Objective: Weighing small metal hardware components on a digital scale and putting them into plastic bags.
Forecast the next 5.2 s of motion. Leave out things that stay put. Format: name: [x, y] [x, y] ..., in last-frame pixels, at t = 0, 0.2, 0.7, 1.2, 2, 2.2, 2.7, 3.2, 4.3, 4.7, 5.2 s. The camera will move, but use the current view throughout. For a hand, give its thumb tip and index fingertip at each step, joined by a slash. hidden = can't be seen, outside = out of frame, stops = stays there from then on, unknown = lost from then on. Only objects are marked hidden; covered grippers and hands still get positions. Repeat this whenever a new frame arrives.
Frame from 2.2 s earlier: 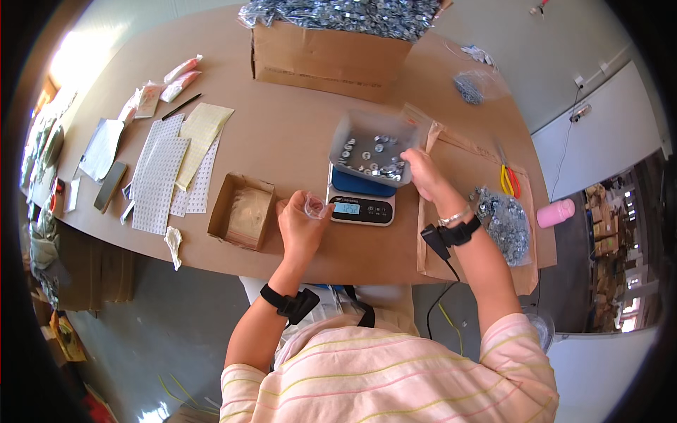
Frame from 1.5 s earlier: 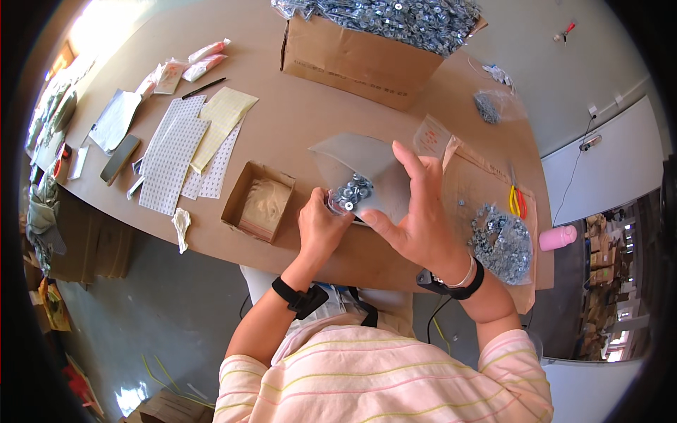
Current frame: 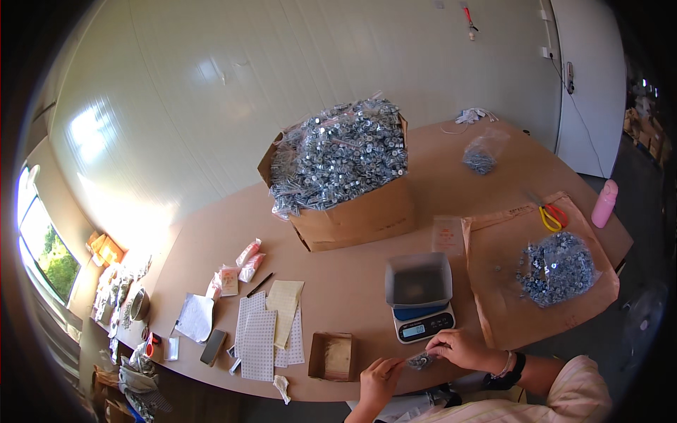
small clear zip bag: hidden hidden hidden hidden hidden hidden hidden [328, 356] [375, 371] [386, 375] [380, 378]
batch of small metal fittings: hidden hidden hidden hidden hidden hidden [528, 269] [519, 272] [417, 287] stops
left hand: [402, 364]/[400, 360] [402, 364]/[400, 360] [419, 363]/[417, 358] [395, 362]/[392, 349] [335, 369]/[341, 366] [330, 359]/[339, 356] [331, 360]/[333, 356] [316, 356]/[326, 340] [381, 364]/[368, 368] [383, 368]/[379, 369] [392, 378]/[378, 381]
right hand: [430, 352]/[430, 350] [426, 354]/[429, 350] [424, 360]/[424, 354] [411, 359]/[402, 358] [440, 248]/[434, 243] [518, 237]/[519, 233] [512, 286]/[524, 272] [518, 271]/[523, 268] [419, 242]/[418, 248] [425, 255]/[423, 257] [502, 243]/[511, 237]

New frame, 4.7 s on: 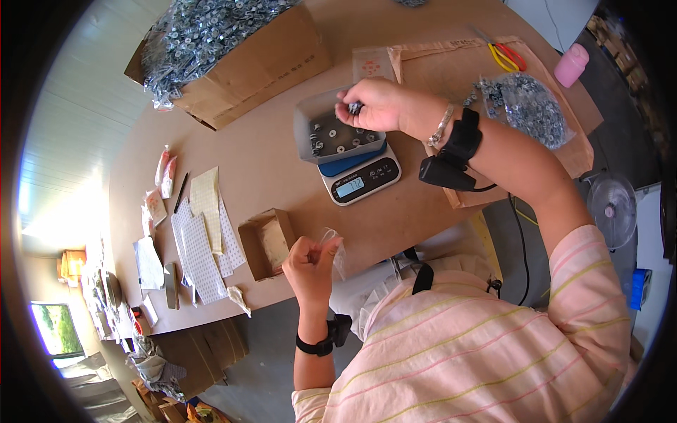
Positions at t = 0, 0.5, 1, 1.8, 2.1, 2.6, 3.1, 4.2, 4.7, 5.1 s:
translucent plastic tray: [338, 127] [338, 127] [338, 127] [338, 127] [338, 127] [338, 127] [338, 127] [311, 178] [307, 200] [337, 117]
small clear zip bag: [333, 252] [330, 257] [334, 255] [337, 246] [330, 245] [329, 237] [328, 237] [332, 203] [330, 208] [331, 229]
batch of small metal fittings: [336, 137] [336, 137] [336, 137] [336, 137] [336, 137] [336, 137] [336, 137] [309, 189] [337, 205] [339, 226]
left hand: [327, 243]/[323, 247] [343, 253]/[328, 261] [349, 253]/[334, 253] [355, 240]/[339, 237] [351, 237]/[336, 239] [349, 232]/[335, 233] [348, 229]/[335, 232] [349, 202]/[337, 204] [346, 201]/[334, 193] [364, 221]/[320, 220]
right hand: [344, 92]/[343, 95] [446, 76]/[456, 71] [449, 115]/[456, 109] [335, 101]/[346, 96] [340, 95]/[347, 105] [359, 75]/[346, 82] [432, 81]/[434, 75] [326, 193]/[309, 118] [350, 245]/[307, 185] [363, 90]/[364, 77]

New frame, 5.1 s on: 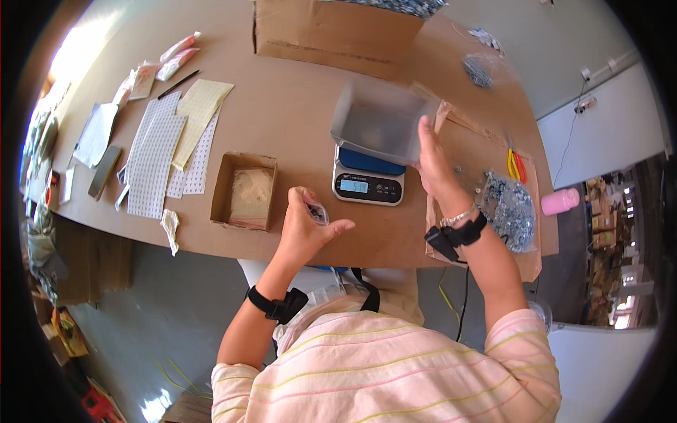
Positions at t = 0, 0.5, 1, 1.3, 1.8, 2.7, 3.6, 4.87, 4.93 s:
small clear zip bag: [316, 213] [343, 224] [352, 230] [347, 223] [350, 241] hidden hidden hidden hidden
batch of small metal fittings: [316, 215] [335, 228] [335, 231] [331, 225] [335, 243] hidden hidden hidden hidden
left hand: [352, 223]/[310, 199] [343, 227]/[334, 218] [321, 231]/[321, 228] [333, 230]/[336, 224] [329, 235]/[338, 219] [241, 213]/[250, 193] [240, 197]/[246, 178] [238, 197]/[245, 188] [234, 196]/[242, 188]
right hand: [425, 120]/[423, 110] [358, 229]/[362, 225] [364, 238]/[367, 234] [356, 238]/[361, 230] [370, 222]/[369, 222] [460, 194]/[475, 190] [470, 190]/[482, 190] [362, 115]/[368, 109] [373, 115]/[377, 105]

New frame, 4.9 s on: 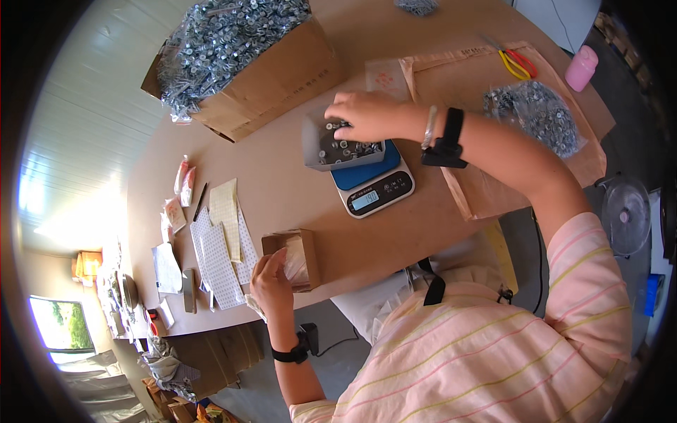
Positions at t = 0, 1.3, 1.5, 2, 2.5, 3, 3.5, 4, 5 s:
translucent plastic tray: [341, 142] [341, 142] [341, 142] [341, 142] [341, 142] [341, 142] [341, 142] [341, 142] [357, 130]
small clear zip bag: [290, 264] [322, 275] [331, 269] [340, 264] [359, 259] [364, 262] [354, 254] [355, 247] [347, 227]
left hand: [281, 263]/[282, 254] [327, 275]/[321, 269] [337, 269]/[334, 263] [354, 263]/[347, 258] [364, 257]/[355, 255] [363, 261]/[356, 258] [363, 250]/[352, 247] [372, 243]/[357, 244] [362, 224]/[350, 226]
right hand: [338, 132]/[338, 118] [371, 147]/[357, 144] [366, 145]/[354, 144] [494, 108]/[484, 100] [393, 116]/[388, 108] [360, 156]/[355, 155] [384, 71]/[371, 78] [511, 130]/[511, 133] [382, 125]/[383, 115]

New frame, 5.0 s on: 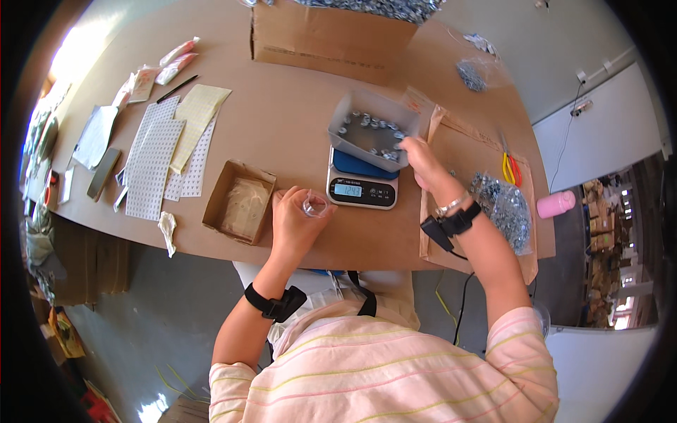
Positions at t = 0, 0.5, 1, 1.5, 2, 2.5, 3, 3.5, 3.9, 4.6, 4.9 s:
translucent plastic tray: [373, 130] [351, 170] [340, 186] [374, 139] stops
small clear zip bag: [314, 205] [327, 196] [323, 202] [331, 225] [342, 229] [340, 233] [336, 229] outside hidden hidden hidden
batch of small metal fittings: [372, 134] [323, 194] [315, 204] [328, 227] [346, 225] [348, 234] [344, 234] outside hidden hidden hidden
left hand: [331, 210]/[318, 206] [340, 205]/[324, 198] [344, 202]/[333, 192] [355, 235]/[319, 212] [322, 228]/[322, 223] [329, 237]/[330, 230] [333, 231]/[336, 220] [246, 190]/[245, 173] [236, 212]/[249, 202] [234, 222]/[250, 196] [229, 222]/[241, 198]
right hand: [395, 142]/[394, 134] [372, 173]/[398, 112] [357, 241]/[379, 170] [402, 146]/[410, 138] [364, 231]/[366, 227] [350, 233]/[354, 227] [344, 229]/[341, 213] outside [426, 112]/[413, 113] [456, 175]/[473, 166] [446, 191]/[464, 179]

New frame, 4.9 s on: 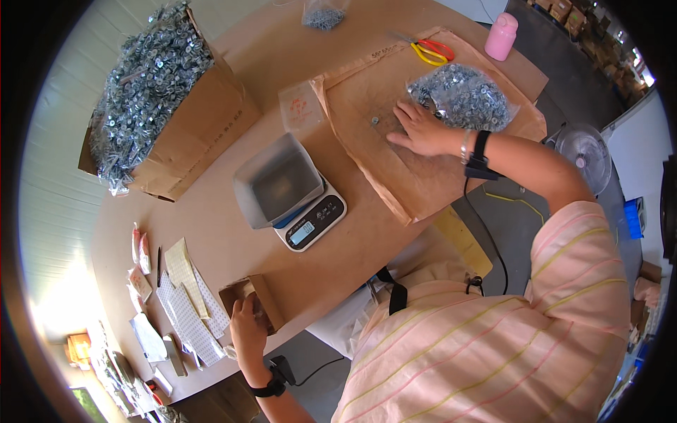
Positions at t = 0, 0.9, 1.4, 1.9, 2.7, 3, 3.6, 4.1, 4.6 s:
small clear zip bag: hidden [249, 309] [234, 310] [279, 302] [299, 297] [301, 302] [310, 293] [304, 302] [310, 300]
left hand: [262, 317]/[255, 296] [230, 309]/[226, 303] [236, 302]/[230, 307] [252, 289]/[260, 287] [288, 286]/[291, 288] [285, 296]/[289, 289] [295, 297]/[299, 283] [298, 298]/[297, 296] [306, 290]/[301, 298]
right hand: [392, 135]/[400, 105] [375, 123]/[380, 114] [354, 95]/[362, 91] [307, 141]/[307, 135] [419, 118]/[427, 109] [402, 99]/[411, 96] [260, 179]/[274, 166] [401, 124]/[401, 110] [415, 132]/[411, 122]

